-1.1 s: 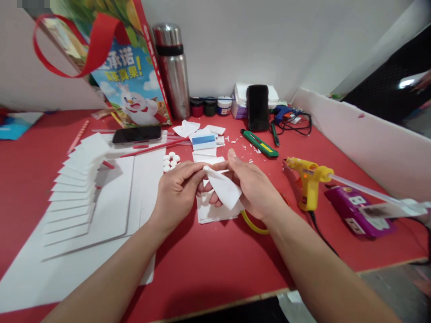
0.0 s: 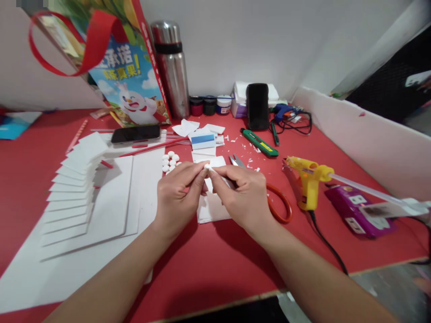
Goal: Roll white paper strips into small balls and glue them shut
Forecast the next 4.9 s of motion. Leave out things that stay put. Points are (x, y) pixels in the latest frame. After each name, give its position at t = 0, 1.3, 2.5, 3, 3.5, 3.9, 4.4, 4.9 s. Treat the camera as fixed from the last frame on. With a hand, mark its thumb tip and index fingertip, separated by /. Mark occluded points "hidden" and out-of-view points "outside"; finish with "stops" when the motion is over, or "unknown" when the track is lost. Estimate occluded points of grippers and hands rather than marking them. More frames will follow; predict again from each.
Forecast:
partly rolled white paper strip: (209, 170) (220, 180) (211, 171) (211, 175) (221, 180) (208, 170) (210, 168) (209, 173)
left hand: (205, 174)/(215, 166) (205, 172)/(214, 169) (205, 175)/(218, 164) (209, 177)/(219, 175) (203, 172)/(212, 169) (204, 171)/(210, 168) (207, 176)/(217, 164) (208, 176)/(217, 174)
right hand: (212, 173)/(208, 185) (215, 162)/(209, 184) (213, 173)/(211, 180) (211, 176)/(213, 183) (221, 158)/(205, 169) (209, 171)/(208, 183) (214, 172)/(216, 189) (212, 175)/(218, 191)

